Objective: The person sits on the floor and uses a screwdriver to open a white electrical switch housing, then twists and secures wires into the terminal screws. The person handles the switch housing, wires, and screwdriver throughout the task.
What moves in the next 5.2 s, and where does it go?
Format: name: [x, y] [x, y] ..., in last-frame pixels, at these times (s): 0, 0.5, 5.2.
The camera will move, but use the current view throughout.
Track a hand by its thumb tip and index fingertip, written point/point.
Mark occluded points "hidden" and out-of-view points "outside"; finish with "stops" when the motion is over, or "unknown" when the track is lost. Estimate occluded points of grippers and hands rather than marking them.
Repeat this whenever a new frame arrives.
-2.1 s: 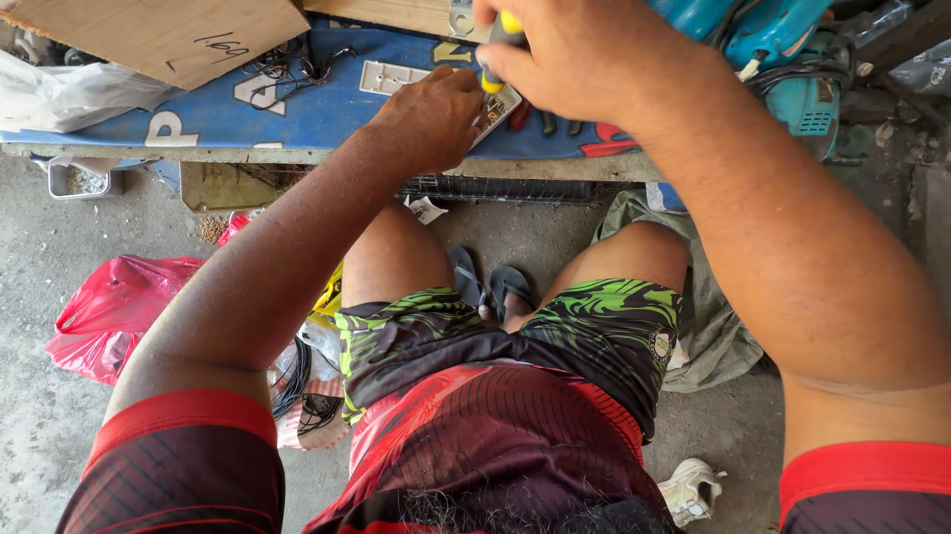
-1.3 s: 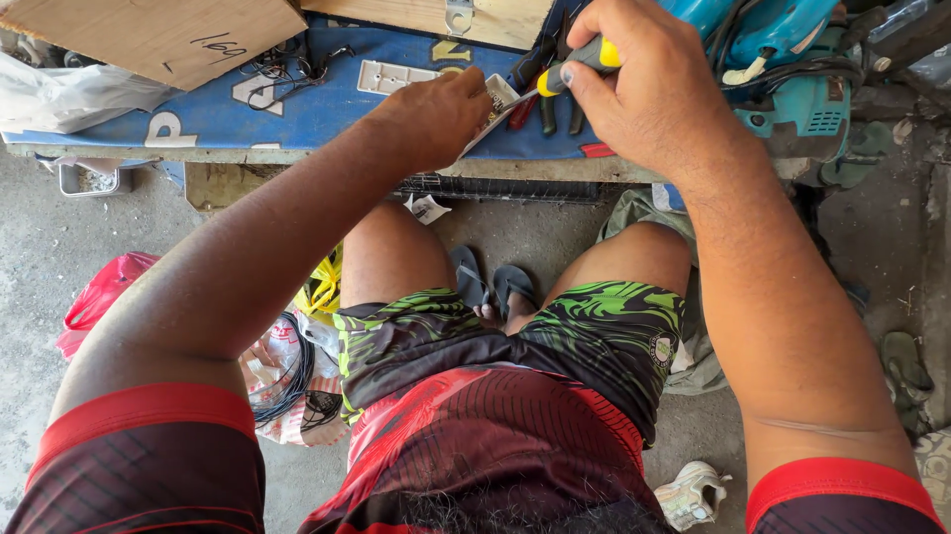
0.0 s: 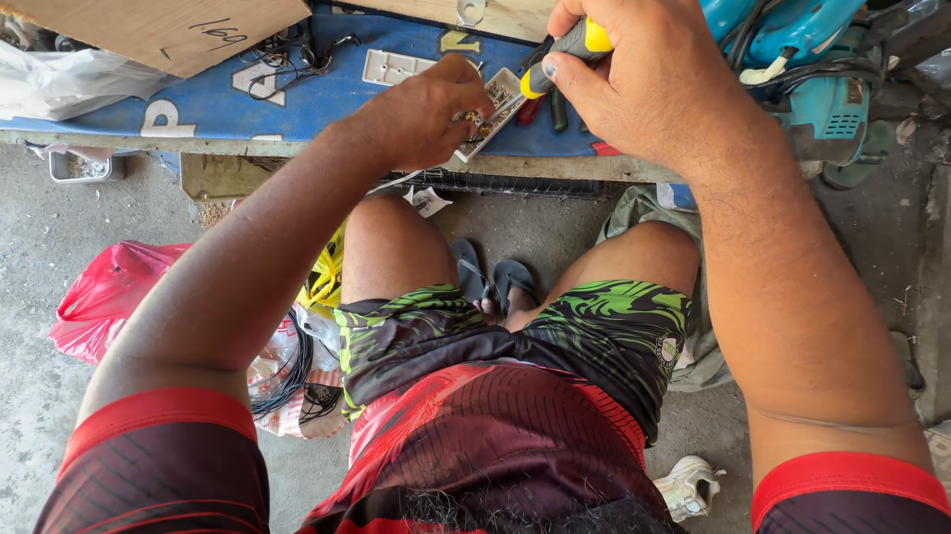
white electrical switch housing: [487, 114] [486, 115] [468, 122]
left hand: [469, 129]/[490, 116] [477, 124]/[486, 121] [484, 111]/[467, 100]
right hand: [561, 68]/[570, 38] [579, 63]/[589, 36] unknown

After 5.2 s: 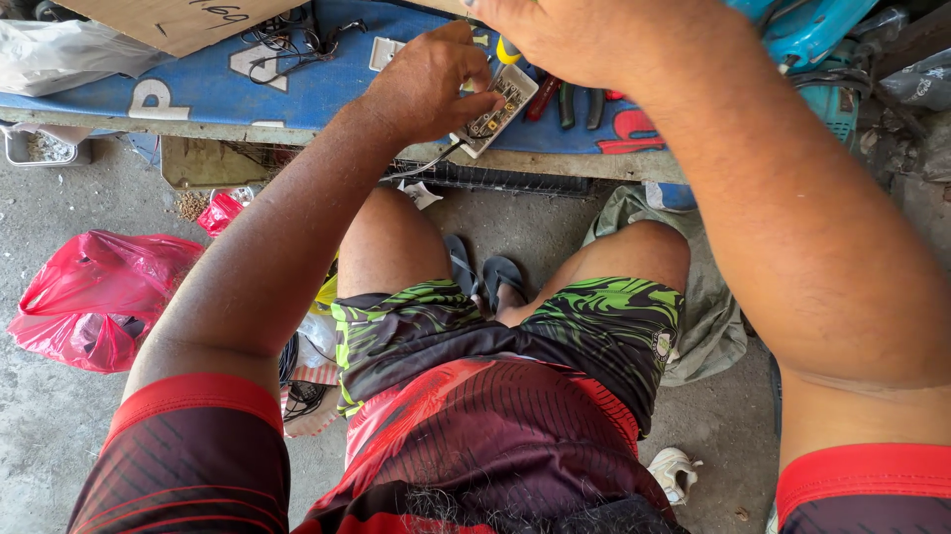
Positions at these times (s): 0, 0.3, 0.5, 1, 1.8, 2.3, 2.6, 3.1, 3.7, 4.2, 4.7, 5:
yellow and gray screwdriver: hidden hidden hidden hidden [576, 235] [529, 284] [533, 324] [669, 210] [641, 70] stops
white electrical switch housing: [495, 110] [512, 128] [542, 134] [511, 129] [504, 138] [504, 138] [504, 138] [504, 138] [504, 138] [504, 138] [489, 131] [500, 126]
left hand: [494, 105]/[477, 93] [456, 117]/[460, 91] [465, 115]/[454, 92] [433, 109]/[428, 99] [316, 188]/[312, 209] [430, 264]/[440, 268] [447, 281]/[456, 283] [444, 246]/[457, 249] [421, 110]/[415, 103] [408, 84]/[405, 80] [478, 130]/[471, 129] [484, 136]/[485, 128]

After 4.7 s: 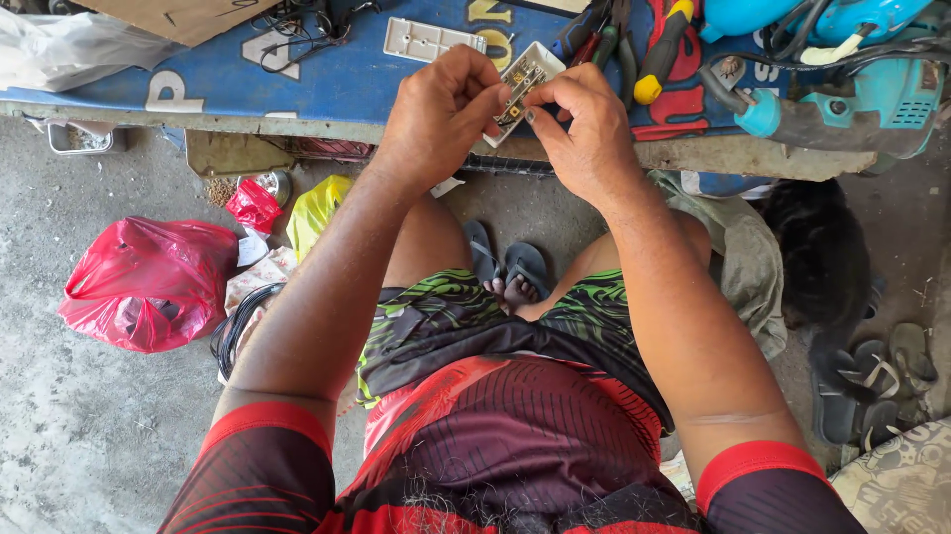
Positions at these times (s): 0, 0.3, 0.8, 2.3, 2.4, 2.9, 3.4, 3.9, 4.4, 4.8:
yellow and gray screwdriver: [679, 15] [679, 15] [679, 15] [679, 15] [679, 15] [679, 15] [679, 15] [689, 3] [699, 8] [635, 159]
white electrical switch housing: [516, 92] [528, 85] [530, 77] [527, 69] [527, 69] [520, 77] [534, 42] [470, 9] [430, 4] [433, 26]
thin black electrical cable: [460, 156] [460, 156] [460, 156] [460, 156] [460, 156] [460, 156] [492, 157] [478, 136] [471, 135] [471, 145]
left hand: [504, 91]/[497, 90] [511, 98]/[513, 89] [508, 104]/[510, 82] [502, 97]/[502, 80] [493, 90]/[493, 74] [406, 97]/[418, 110] [515, 87]/[508, 104] [474, 80]/[481, 73] [457, 73]/[462, 64] [477, 100]/[468, 59]
right hand: [531, 116]/[531, 100] [528, 111]/[527, 100] [528, 103]/[524, 82] [508, 107]/[508, 76] [508, 106]/[508, 76] [507, 109]/[509, 79] [561, 104]/[571, 63] [636, 97]/[659, 63] [732, 67]/[754, 36] [730, 210]/[749, 186]

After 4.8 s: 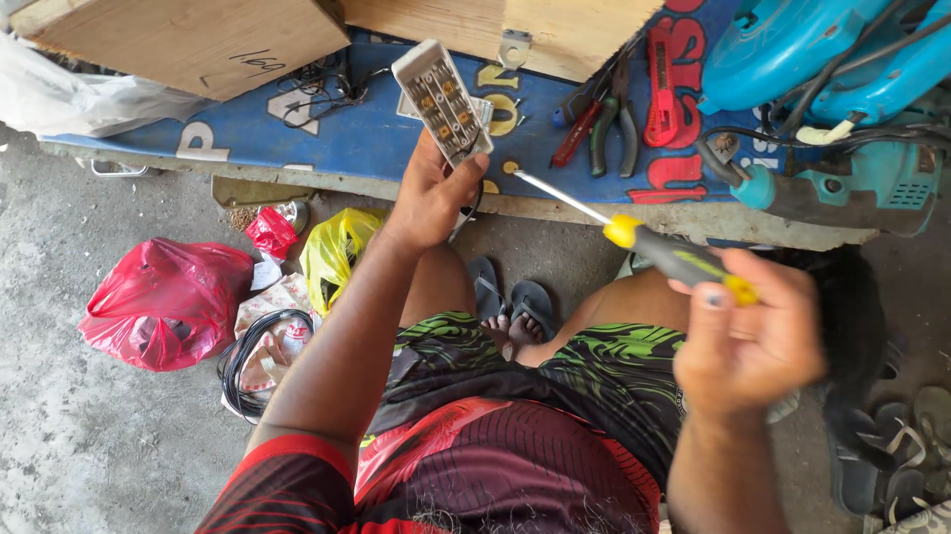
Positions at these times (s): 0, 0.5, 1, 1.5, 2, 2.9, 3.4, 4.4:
yellow and gray screwdriver: [624, 231] [586, 216] [584, 214] [584, 217] [580, 216] [572, 187] [712, 141] [676, 112]
white electrical switch housing: [443, 104] [459, 122] [473, 124] [474, 122] [480, 119] [466, 104] [445, 94] [431, 89]
thin black electrical cable: [473, 208] hidden hidden hidden hidden hidden [476, 197] [488, 176]
left hand: [483, 162]/[476, 125] [492, 170]/[475, 125] [490, 172]/[479, 132] [489, 172]/[478, 134] [484, 167]/[477, 139] [481, 152]/[476, 128] [473, 146]/[473, 124] [483, 128]/[482, 135]
right hand: [713, 285]/[732, 263] [647, 259]/[667, 238] [653, 258]/[669, 240] [652, 258]/[662, 238] [601, 244]/[631, 202] [603, 219]/[627, 175] [704, 200]/[698, 181] [491, 148]/[485, 156]

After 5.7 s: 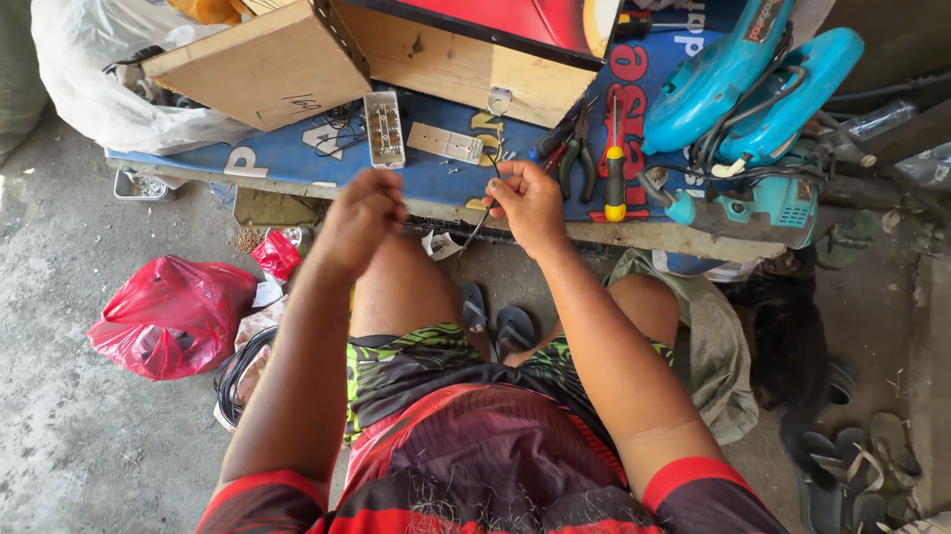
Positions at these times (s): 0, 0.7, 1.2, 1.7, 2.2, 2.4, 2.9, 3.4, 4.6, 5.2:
thin black electrical cable: [483, 220] [527, 230] [532, 258] [526, 257] [517, 261] [517, 263] [514, 243] [495, 271] stops
left hand: [392, 197]/[400, 181] [482, 173]/[499, 180] [502, 203]/[506, 200] [505, 214]/[510, 210] [509, 223]/[519, 215] [511, 225]/[522, 218] [506, 226]/[518, 222] [502, 233]/[512, 225] [509, 256]/[512, 248] [506, 245]/[512, 239]
right hand: [492, 183]/[495, 172] [535, 216]/[533, 208] [548, 227]/[545, 220] [539, 239]/[536, 240] [530, 239]/[527, 244] [531, 237]/[528, 244] [522, 242]/[522, 248] [524, 249]/[513, 212] [524, 250]/[521, 243] [515, 254]/[513, 251]

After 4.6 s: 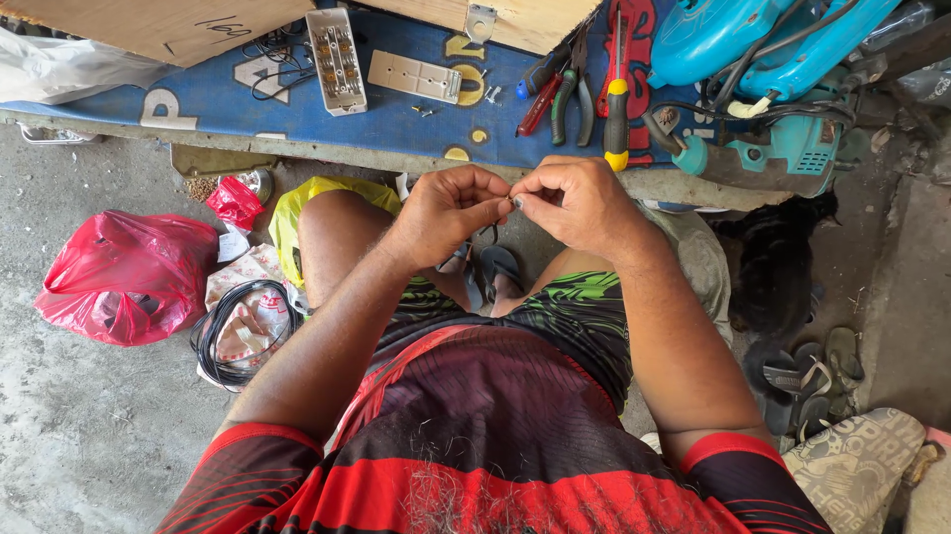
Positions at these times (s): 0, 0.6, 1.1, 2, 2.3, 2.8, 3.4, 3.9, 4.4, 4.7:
thin black electrical cable: [495, 231] [494, 231] [492, 231] [513, 218] [512, 220] [491, 228] [481, 241] [509, 205] [521, 204] [519, 202]
left hand: [505, 207]/[508, 198] [501, 195]/[507, 188] [495, 185]/[502, 180] [521, 188]/[532, 180] [521, 189]/[530, 187] [515, 200]/[520, 203] [518, 191]/[524, 204] [515, 215]/[517, 205] [520, 212]/[520, 198] [519, 201]/[514, 199]
right hand: [521, 200]/[517, 193] [511, 203]/[508, 200] [518, 206]/[516, 175] [533, 186]/[534, 180] [532, 190]/[533, 185] [533, 202]/[517, 183] [530, 192]/[525, 178] [531, 195]/[526, 189] [535, 194]/[527, 193] [530, 198]/[523, 195]

